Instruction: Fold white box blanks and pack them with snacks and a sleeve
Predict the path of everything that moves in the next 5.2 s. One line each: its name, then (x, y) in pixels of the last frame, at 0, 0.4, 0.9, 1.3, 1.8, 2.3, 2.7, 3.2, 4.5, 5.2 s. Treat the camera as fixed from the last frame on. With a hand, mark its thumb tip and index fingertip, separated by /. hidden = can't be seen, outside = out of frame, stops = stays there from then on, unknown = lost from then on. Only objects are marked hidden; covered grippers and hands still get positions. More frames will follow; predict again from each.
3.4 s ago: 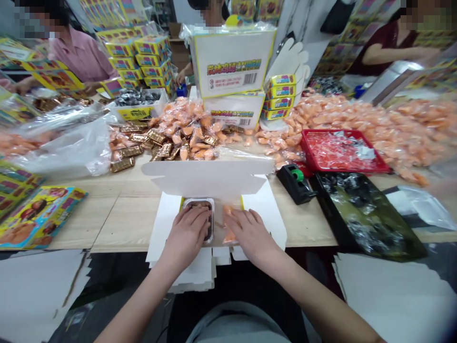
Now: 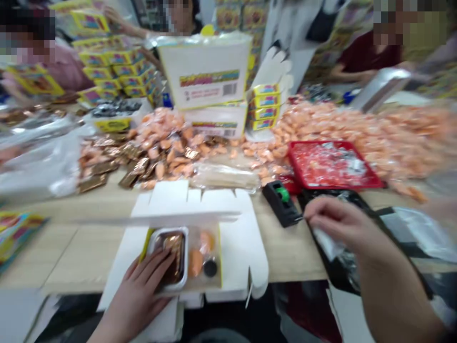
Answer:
small red packet: (323, 232) (211, 258) (209, 263) (209, 263) (209, 263) (209, 263) (209, 263) (209, 263) hidden hidden
wrapped orange toy drumstick: hidden hidden hidden (145, 182) (143, 180) (17, 252) (166, 261) (166, 265) hidden hidden
left hand: (165, 289)/(174, 259) (168, 294)/(173, 259) (113, 213)/(119, 212) (142, 171)/(143, 169) (143, 177)/(140, 174) (52, 238)/(34, 245) (154, 289)/(170, 268) (132, 234)/(143, 222) (150, 256)/(146, 220) (118, 245)/(132, 216)
right hand: (301, 207)/(300, 207) (197, 259)/(191, 245) unknown

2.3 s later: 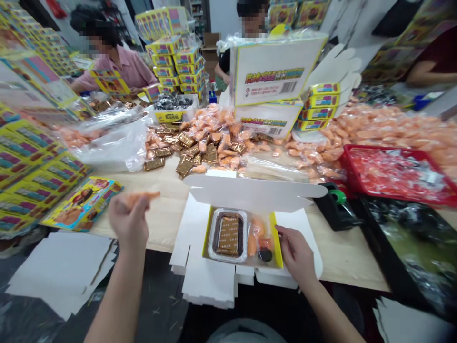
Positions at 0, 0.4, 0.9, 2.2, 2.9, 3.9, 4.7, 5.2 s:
colorful cardboard snack box: (244, 229) (244, 225) (246, 226) (247, 219) (252, 222) (247, 228) (245, 234) (247, 235)
wrapped orange toy drumstick: (139, 198) (233, 232) (233, 235) hidden hidden hidden hidden hidden
left hand: (161, 193)/(150, 196) (229, 250)/(239, 237) (210, 203)/(215, 195) (228, 223)/(217, 195) (207, 208)/(213, 188) (261, 235)/(284, 216) (257, 234)/(292, 221) (267, 240)/(292, 224)
right hand: (284, 236)/(275, 227) (287, 237)/(279, 228) (289, 209)/(284, 210) (294, 219)/(287, 208) (284, 234)/(290, 215) (308, 219)/(299, 201) (361, 212)/(355, 217) (367, 234)/(351, 233)

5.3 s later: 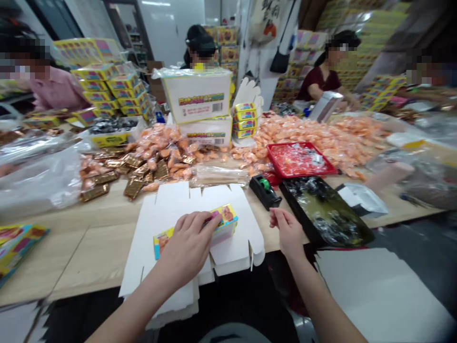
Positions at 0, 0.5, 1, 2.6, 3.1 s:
left hand: (207, 233)/(221, 218) (206, 240)/(215, 234) (219, 224)/(213, 219) (185, 246)/(190, 239) (170, 255)/(179, 250)
right hand: (275, 209)/(269, 209) (222, 222)/(233, 203) (223, 228)/(233, 211) (279, 205)/(279, 210) (185, 240)/(188, 231)

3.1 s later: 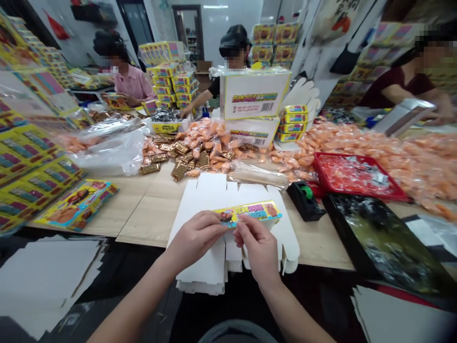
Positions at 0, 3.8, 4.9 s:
left hand: (218, 231)/(228, 229) (273, 242)/(293, 236) (289, 252)/(304, 241)
right hand: (236, 221)/(234, 216) (327, 273)/(320, 254) (270, 305)/(266, 305)

